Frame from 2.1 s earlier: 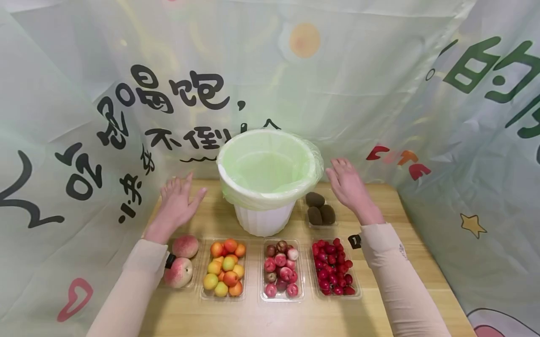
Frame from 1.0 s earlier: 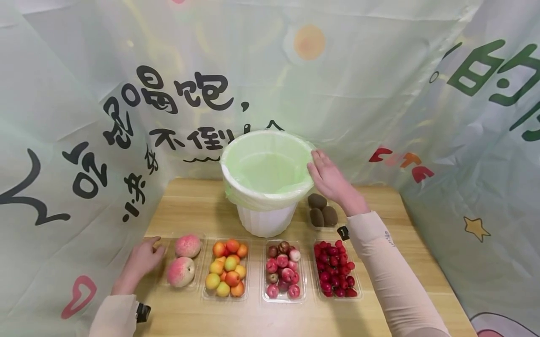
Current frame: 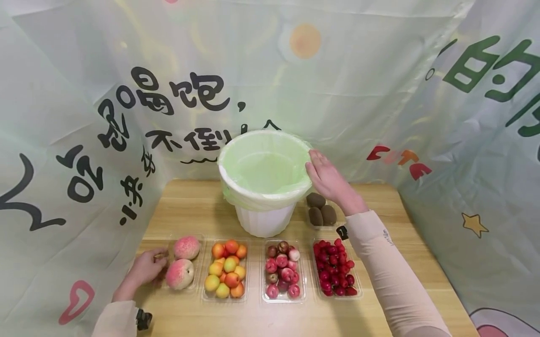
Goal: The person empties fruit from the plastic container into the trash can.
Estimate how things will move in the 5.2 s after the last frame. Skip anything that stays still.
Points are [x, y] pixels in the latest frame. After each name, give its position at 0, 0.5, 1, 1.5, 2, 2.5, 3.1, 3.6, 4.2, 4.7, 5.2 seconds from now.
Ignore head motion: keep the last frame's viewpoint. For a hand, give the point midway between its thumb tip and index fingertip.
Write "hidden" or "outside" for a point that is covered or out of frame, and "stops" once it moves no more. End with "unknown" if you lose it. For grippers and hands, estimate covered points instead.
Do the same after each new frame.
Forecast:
clear plastic tray: [180, 264] [180, 264] [179, 263] [179, 256] [181, 236] [180, 202] [183, 167] [203, 145] [233, 137] [247, 138] [252, 134]
pair of pink peaches: [183, 261] [183, 262] [182, 261] [182, 254] [183, 232] [182, 199] [184, 165] [206, 143] [233, 135] [247, 137] [252, 136]
left hand: [169, 257] [169, 261] [167, 261] [166, 255] [166, 234] [165, 200] [167, 166] [189, 146] [217, 135] [231, 136] [237, 130]

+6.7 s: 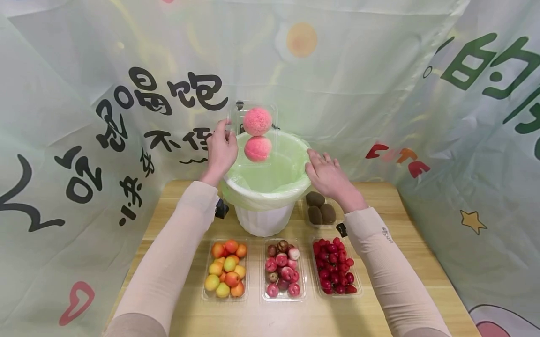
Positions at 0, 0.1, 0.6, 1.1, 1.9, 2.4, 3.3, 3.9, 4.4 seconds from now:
clear plastic tray: [254, 132] [254, 131] [253, 128] [247, 125] [239, 118] [236, 117] [199, 124] [176, 145] [175, 178]
pair of pink peaches: [257, 135] [257, 134] [257, 132] [249, 162] [260, 189] stops
left hand: [236, 125] [236, 125] [235, 123] [230, 122] [224, 121] [221, 119] [184, 125] [159, 141] [158, 172]

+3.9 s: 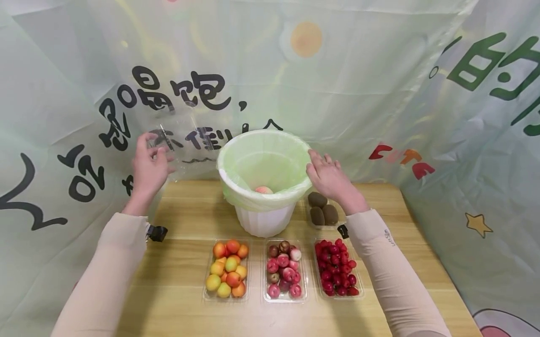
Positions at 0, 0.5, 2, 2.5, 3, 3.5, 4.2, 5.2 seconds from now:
clear plastic tray: [178, 145] [177, 178] [177, 250] [176, 260] [175, 263] stops
left hand: [161, 140] [160, 171] [163, 242] [162, 249] [161, 252] [159, 242] [194, 239] [211, 249]

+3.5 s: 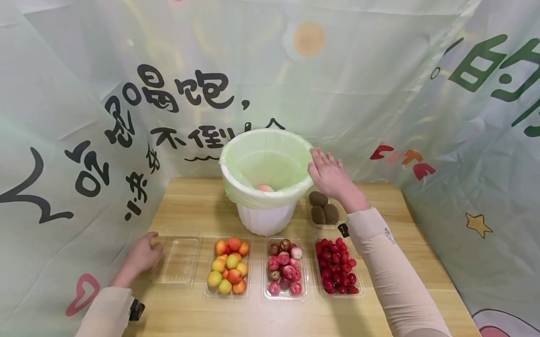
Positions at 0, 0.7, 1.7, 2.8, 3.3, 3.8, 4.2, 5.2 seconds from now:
clear plastic tray: [228, 267] [228, 267] [228, 267] [229, 267] [229, 268] [230, 267] [229, 261] [228, 253]
bunch of yellow-orange apricots: [229, 266] [229, 266] [229, 266] [230, 266] [230, 266] [231, 265] [230, 259] [228, 250]
left hand: [162, 239] [196, 236] [212, 246] [219, 253] [220, 254] [221, 254] [219, 247] [219, 231]

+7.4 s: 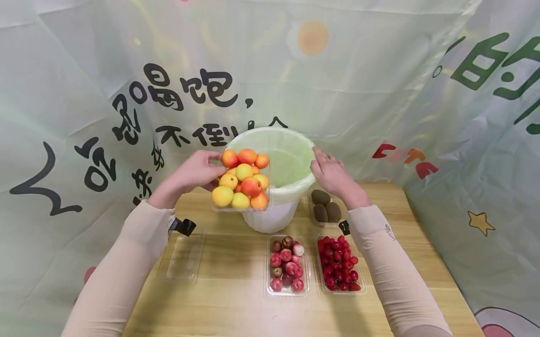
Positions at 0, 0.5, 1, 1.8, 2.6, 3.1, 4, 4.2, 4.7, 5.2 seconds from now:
clear plastic tray: [242, 183] [249, 169] [255, 154] [259, 135] [260, 129] stops
bunch of yellow-orange apricots: [242, 180] [248, 167] [254, 153] [258, 136] [260, 134] [263, 141] [262, 135] [261, 135] [260, 149] [260, 145]
left hand: [234, 167] [238, 157] [242, 146] [244, 129] [244, 121] [242, 119] [243, 115] stops

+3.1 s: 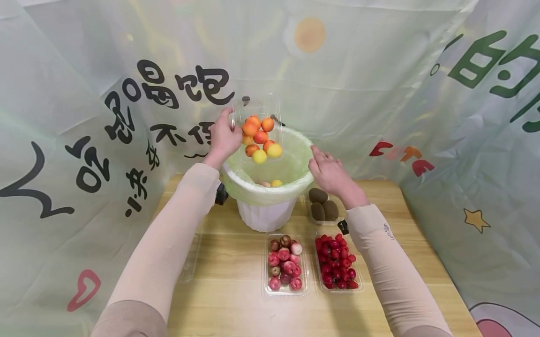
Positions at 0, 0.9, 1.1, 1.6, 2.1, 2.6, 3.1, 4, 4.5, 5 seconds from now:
bunch of yellow-orange apricots: [261, 139] [259, 134] [258, 133] [257, 148] [258, 143] [260, 144] [266, 140] [267, 184] hidden hidden

